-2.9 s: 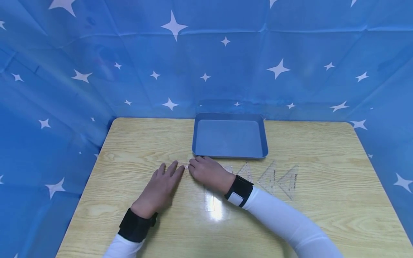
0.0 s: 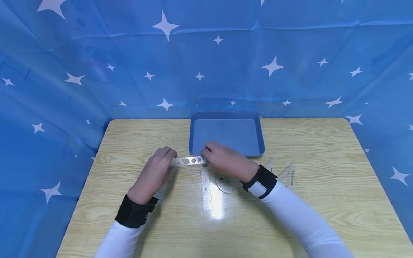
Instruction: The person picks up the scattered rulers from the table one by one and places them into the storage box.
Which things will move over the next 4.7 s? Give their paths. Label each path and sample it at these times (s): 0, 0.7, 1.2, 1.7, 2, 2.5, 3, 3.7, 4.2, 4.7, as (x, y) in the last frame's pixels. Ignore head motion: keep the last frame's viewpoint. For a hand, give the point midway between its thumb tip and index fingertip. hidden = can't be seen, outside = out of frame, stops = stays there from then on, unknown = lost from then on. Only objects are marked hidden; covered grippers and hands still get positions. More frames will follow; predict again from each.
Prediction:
clear shape-stencil ruler: (188, 161) (208, 149) (218, 142) (222, 139) (223, 142) (223, 147) stops
left hand: (174, 161) (192, 146) (201, 139) (206, 135) (208, 138) (208, 142) (207, 143) (205, 141) (192, 145) (189, 166)
right hand: (204, 156) (224, 147) (233, 140) (237, 137) (239, 141) (239, 146) (237, 145) (207, 168) (203, 169) (202, 170)

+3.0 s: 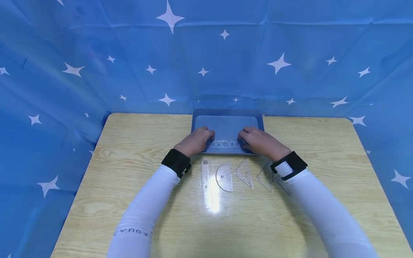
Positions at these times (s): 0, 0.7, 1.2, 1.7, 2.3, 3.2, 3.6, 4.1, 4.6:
clear straight ruler: (207, 184) (207, 184) (207, 183) (207, 183) (195, 182) (193, 173) stops
left hand: (208, 140) (207, 138) (194, 142) (190, 164) (194, 179) (183, 177) (184, 178) (179, 175) (181, 174)
right hand: (239, 143) (208, 166) (204, 167) (203, 167) (204, 167) (207, 163) (208, 161) stops

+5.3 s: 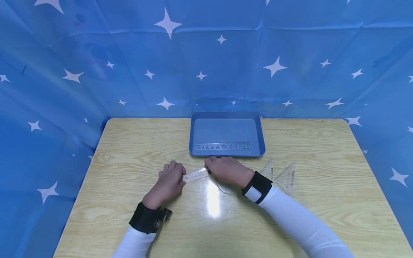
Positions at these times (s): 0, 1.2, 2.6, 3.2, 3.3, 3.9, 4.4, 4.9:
clear straight ruler: (195, 175) (197, 167) (222, 135) (232, 126) (233, 126) (236, 128) (237, 131) (237, 131)
left hand: (184, 178) (187, 169) (213, 139) (220, 132) (221, 131) (226, 136) (229, 142) (231, 142)
right hand: (211, 166) (208, 164) (233, 133) (241, 123) (241, 123) (245, 121) (246, 123) (245, 125)

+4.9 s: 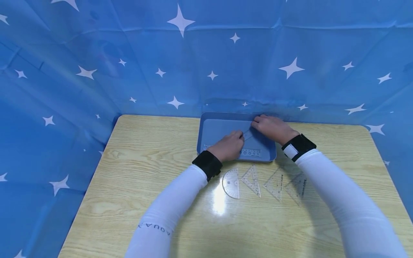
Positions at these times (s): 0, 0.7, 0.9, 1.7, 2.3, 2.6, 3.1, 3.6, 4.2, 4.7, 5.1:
clear semicircular protractor: (231, 183) (231, 183) (231, 183) (231, 183) (231, 183) (231, 183) (228, 183) (220, 180) (217, 176) stops
left hand: (241, 144) (241, 145) (241, 146) (234, 133) (222, 148) (219, 160) (220, 174) (215, 179) (213, 176) stops
right hand: (256, 128) (255, 129) (253, 133) (243, 155) (233, 180) (232, 179) (231, 178) (228, 176) (223, 177) (218, 171) (218, 170)

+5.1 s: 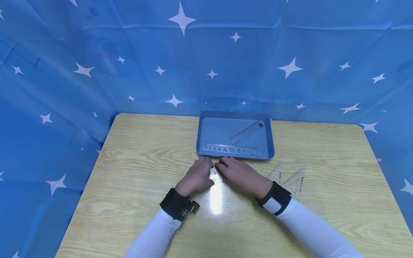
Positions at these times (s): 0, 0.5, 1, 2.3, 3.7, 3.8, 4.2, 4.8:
clear semicircular protractor: (216, 174) (215, 175) (215, 175) (215, 149) (217, 128) (218, 127) stops
left hand: (212, 175) (212, 174) (212, 172) (211, 151) (213, 129) (214, 127) (215, 124) (215, 123)
right hand: (217, 168) (218, 169) (219, 169) (219, 150) (221, 130) (222, 129) (220, 125) (220, 125)

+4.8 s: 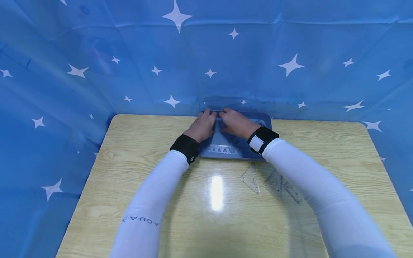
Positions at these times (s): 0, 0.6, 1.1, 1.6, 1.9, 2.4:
right hand: (219, 125) (224, 124) (228, 124) (233, 127) (235, 132) (244, 145)

